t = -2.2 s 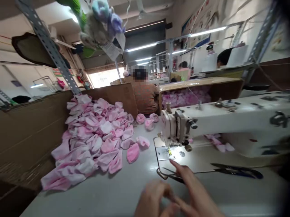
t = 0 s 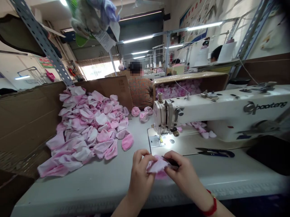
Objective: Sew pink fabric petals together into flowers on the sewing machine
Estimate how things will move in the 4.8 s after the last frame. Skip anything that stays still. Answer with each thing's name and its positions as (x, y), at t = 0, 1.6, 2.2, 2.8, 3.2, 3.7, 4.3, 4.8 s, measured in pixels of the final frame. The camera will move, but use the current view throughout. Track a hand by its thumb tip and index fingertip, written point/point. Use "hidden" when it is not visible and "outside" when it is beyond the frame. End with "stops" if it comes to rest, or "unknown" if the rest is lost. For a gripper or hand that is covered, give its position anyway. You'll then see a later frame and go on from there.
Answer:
metal tweezers: (170, 162) (167, 180) (166, 176) stops
pink fabric petal: (159, 166) (160, 161) (159, 159) stops
pale pink fabric petal: (111, 151) (114, 148) (135, 163) (133, 151) (138, 153) (126, 139) (140, 152) (142, 155)
left hand: (150, 168)/(157, 162) (113, 152)/(115, 153) (134, 160)/(142, 158) (136, 151)/(135, 150) (141, 148)/(139, 149) (142, 137)/(144, 139) (141, 160)/(145, 156) (141, 165)/(146, 158)
right hand: (166, 166)/(164, 164) (170, 174)/(161, 163) (169, 171)/(162, 163) (169, 169)/(162, 162) (169, 170)/(161, 162) stops

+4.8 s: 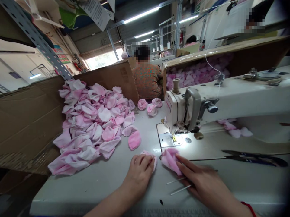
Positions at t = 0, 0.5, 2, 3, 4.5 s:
metal tweezers: (180, 184) hidden hidden hidden (207, 169)
pink fabric petal: (171, 160) (175, 150) (174, 141) (168, 137) (172, 140)
pale pink fabric petal: (152, 160) (168, 144) hidden hidden hidden
left hand: (151, 169)/(157, 161) (179, 159)/(181, 157) (176, 152)/(180, 148) (172, 146)/(176, 143) (188, 168)/(182, 158)
right hand: (186, 176)/(175, 163) (187, 175)/(176, 166) (197, 142)/(200, 147) (193, 137)/(193, 142) (208, 171)/(202, 171)

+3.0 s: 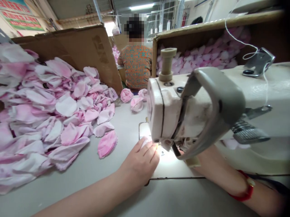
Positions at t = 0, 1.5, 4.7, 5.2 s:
pink fabric petal: (149, 145) (148, 165) (156, 163) (147, 144)
left hand: (152, 159)/(158, 153) outside/(160, 197) (155, 157)/(162, 155) (156, 159)/(161, 156)
right hand: (180, 148)/(179, 152) outside unknown

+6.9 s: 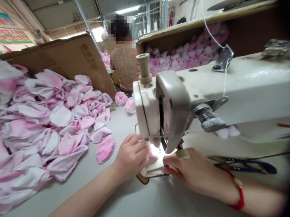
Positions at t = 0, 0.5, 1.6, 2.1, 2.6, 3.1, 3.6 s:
metal tweezers: (159, 169) (157, 175) hidden hidden hidden (163, 155) (158, 177)
pink fabric petal: (152, 154) (150, 156) (154, 160) (155, 161) (142, 141) (147, 151) (147, 150)
left hand: (150, 153)/(151, 153) (149, 152)/(150, 151) (152, 154)/(153, 156) (151, 155)/(155, 157) (152, 156)/(156, 151) (146, 148)/(147, 150) (141, 147)/(146, 151)
right hand: (167, 166)/(172, 171) (164, 175)/(169, 178) (177, 147)/(184, 156) (177, 147)/(182, 153) (175, 145)/(178, 151) (173, 153)/(175, 157) (164, 162)/(157, 160)

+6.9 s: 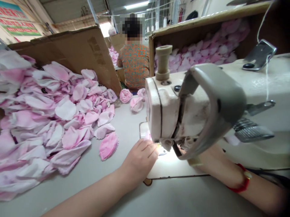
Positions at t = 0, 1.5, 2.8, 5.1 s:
pink fabric petal: (147, 139) (155, 153) (156, 154) (147, 139)
left hand: (155, 153)/(159, 152) (183, 200)/(178, 172) (156, 159)/(159, 155) (156, 152)/(157, 154)

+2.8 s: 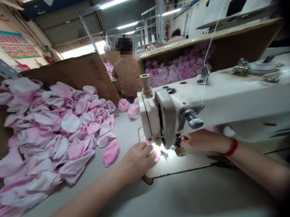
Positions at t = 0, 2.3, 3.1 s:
pink fabric petal: (155, 154) (146, 143) (156, 152)
left hand: (155, 158)/(157, 155) (155, 153)/(156, 155) (155, 151)/(157, 154)

